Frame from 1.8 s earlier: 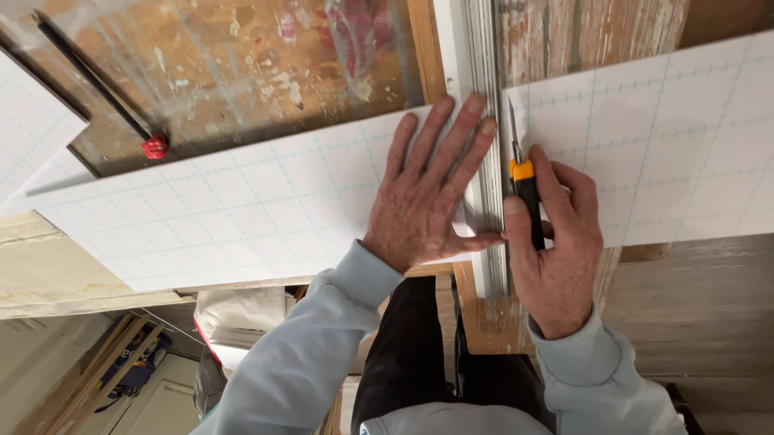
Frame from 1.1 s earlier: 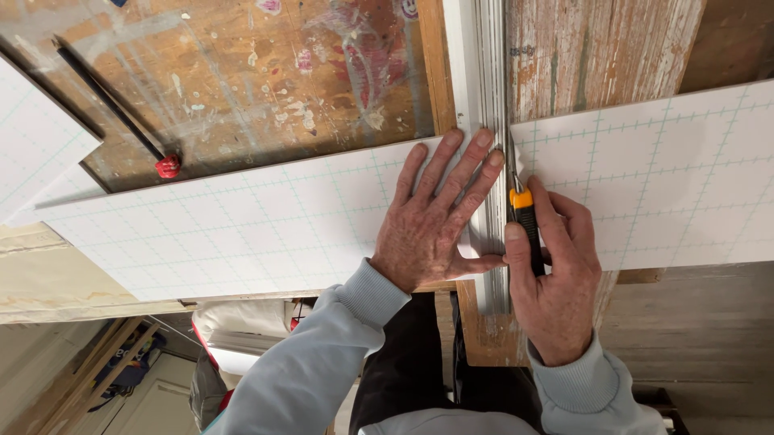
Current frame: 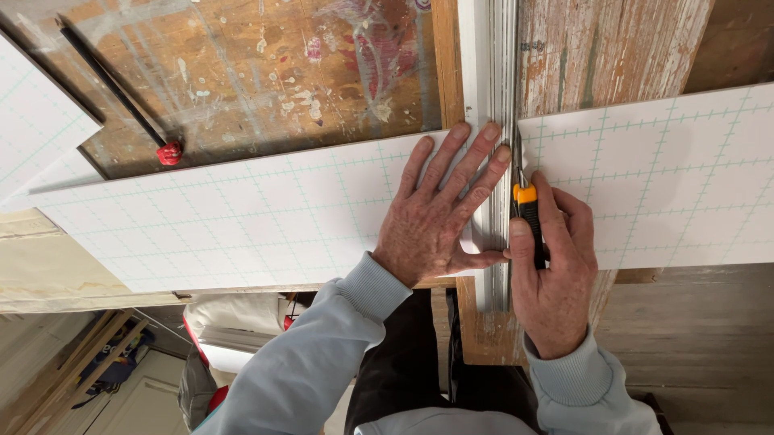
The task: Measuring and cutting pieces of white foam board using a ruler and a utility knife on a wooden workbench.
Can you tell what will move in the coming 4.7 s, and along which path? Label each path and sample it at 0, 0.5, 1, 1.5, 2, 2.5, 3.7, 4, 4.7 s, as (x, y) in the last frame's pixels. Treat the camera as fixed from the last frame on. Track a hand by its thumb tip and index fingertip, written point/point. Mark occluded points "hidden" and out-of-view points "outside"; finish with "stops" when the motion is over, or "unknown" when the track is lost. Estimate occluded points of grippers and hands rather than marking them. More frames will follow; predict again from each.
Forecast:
orange and black utility knife: (527, 209) (530, 205) (539, 253) (531, 334) (539, 336) (534, 331) (540, 201) (536, 205) (528, 225)
aluminium straightedge ruler: (491, 152) (489, 152) (493, 159) (502, 192) (505, 205) (505, 203) (507, 168) (507, 173) (503, 177)
left hand: (510, 265)/(503, 150) (510, 263)/(502, 148) (506, 272)/(502, 150) (524, 273)/(515, 151) (515, 260)/(504, 140) (525, 255)/(507, 137) (514, 244)/(513, 127) (512, 239)/(511, 125) (508, 244)/(508, 126)
right hand: (518, 219)/(538, 177) (521, 216)/(541, 173) (531, 261)/(547, 222) (524, 342)/(539, 310) (528, 341)/(544, 307) (524, 335)/(539, 302) (523, 220)/(554, 175) (525, 223)/(549, 180) (518, 243)/(539, 204)

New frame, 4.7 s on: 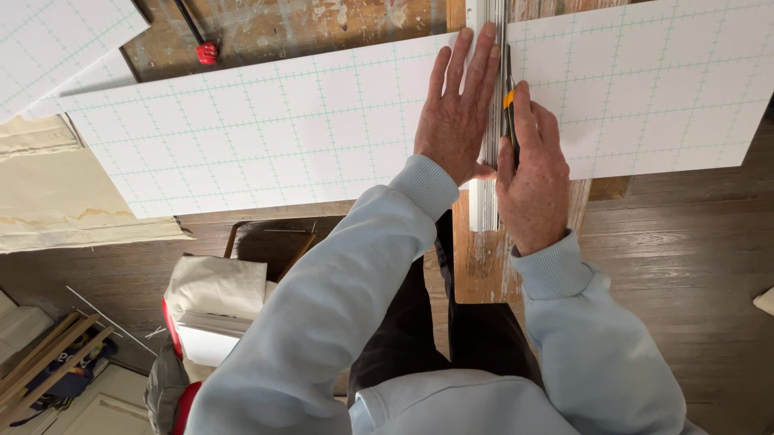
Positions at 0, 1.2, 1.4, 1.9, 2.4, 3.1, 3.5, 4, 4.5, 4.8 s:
orange and black utility knife: (512, 114) (506, 256) (525, 202) (515, 86) (512, 97) (504, 192) (506, 260) (520, 98) (514, 97) (511, 114)
right hand: (504, 139)/(521, 83) (500, 271)/(514, 231) (515, 220)/(537, 176) (508, 112)/(529, 52) (508, 123)/(525, 68) (499, 214)/(513, 167) (502, 279)/(516, 239) (515, 124)/(535, 67) (509, 121)/(528, 66) (507, 138)/(525, 85)

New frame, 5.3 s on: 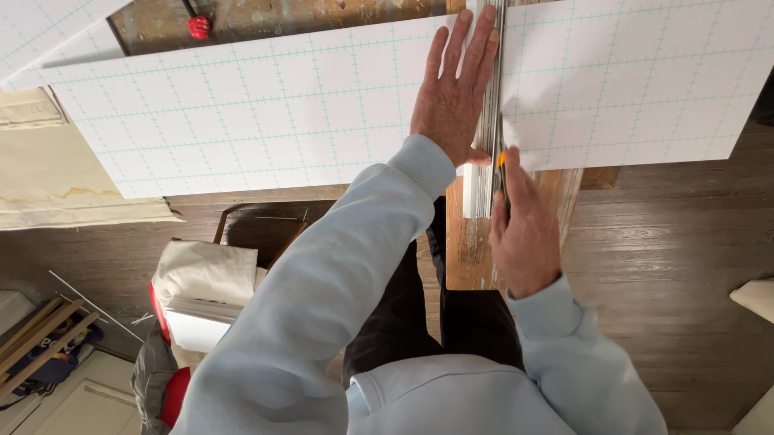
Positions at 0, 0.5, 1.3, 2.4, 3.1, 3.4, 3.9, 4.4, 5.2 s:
orange and black utility knife: (502, 173) (519, 246) (513, 74) (528, 218) (511, 88) (505, 149) (571, 224) outside (689, 146)
aluminium straightedge ruler: (485, 89) (486, 88) (488, 91) (487, 87) (487, 92) (488, 92) (490, 91) (495, 89) (455, 86)
white gridded foam board piece: (631, 81) (631, 81) (631, 81) (631, 81) (631, 81) (631, 81) (631, 81) (641, 87) (588, 156)
left hand: (483, 164)/(491, 33) (482, 162)/(491, 30) (482, 162)/(493, 31) (483, 163)/(492, 31) (483, 162)/(494, 34) (482, 164)/(495, 36) (483, 161)/(492, 33) (502, 160)/(500, 41) (571, 243)/(563, 193)
right hand: (496, 196)/(514, 148) (508, 257)/(528, 219) (509, 98)/(528, 39) (519, 237)/(537, 192) (507, 113)/(526, 58) (502, 172)/(518, 125) (556, 238)/(599, 192) (754, 121)/(759, 113) (643, 160)/(655, 128)

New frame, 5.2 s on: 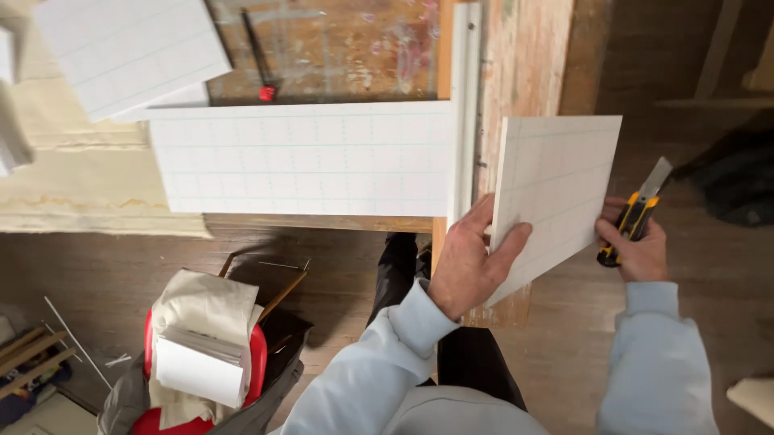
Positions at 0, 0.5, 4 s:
orange and black utility knife: (633, 217) (529, 155) (542, 126)
white gridded foam board piece: (553, 199) (296, 260) outside
left hand: (533, 232)/(529, 200) (231, 297)/(241, 282) outside
right hand: (600, 225)/(608, 203) (513, 168)/(543, 140) unknown

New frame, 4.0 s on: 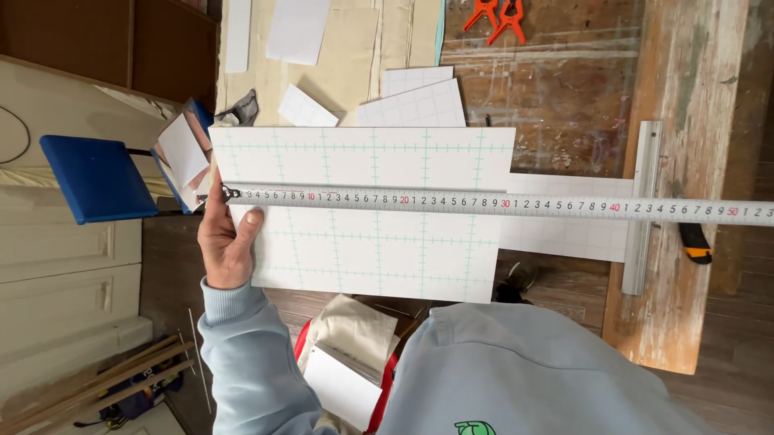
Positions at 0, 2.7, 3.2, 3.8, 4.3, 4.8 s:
white gridded foam board piece: (366, 215) (343, 131) (342, 200) (336, 220) (433, 126) (439, 86)
white gridded foam board piece: (414, 106) (414, 106) (414, 106) (414, 106) (480, 72) (385, 76)
left hand: (257, 212)/(224, 166) (293, 149)/(299, 151) (284, 212)/(290, 214) (283, 244)/(288, 244) (381, 131)/(373, 131) (388, 111)/(366, 96)

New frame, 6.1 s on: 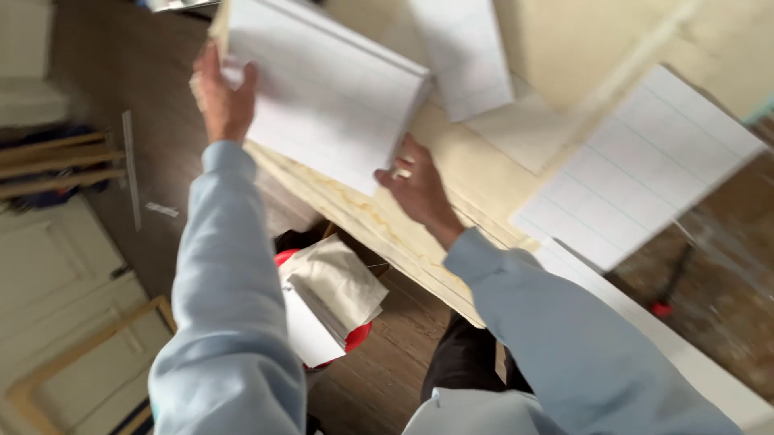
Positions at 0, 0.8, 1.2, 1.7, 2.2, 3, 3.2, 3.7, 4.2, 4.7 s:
white gridded foam board piece: (321, 97) (382, 47) stops
white gridded foam board piece: (351, 39) (353, 1) (353, 1) (353, 1) hidden hidden hidden hidden hidden hidden
white gridded foam board piece: (639, 167) (681, 112) (738, 90) outside (748, 279) (736, 389) (743, 392) outside (772, 402) (758, 402)
left hand: (254, 72)/(224, 44) (562, 181)/(560, 132) (585, 162)/(580, 112) (595, 181)/(592, 130) (589, 273)/(593, 240) (691, 306)/(702, 301) (693, 310)/(704, 305) (752, 331)/(773, 331) (666, 365)/(674, 320) (666, 372)/(682, 331)
right hand: (378, 178)/(402, 134) (627, 191)/(674, 170) (659, 178)/(722, 151) (720, 194)/outside (719, 326)/(744, 314) outside outside outside (744, 418)/outside (740, 415)/outside

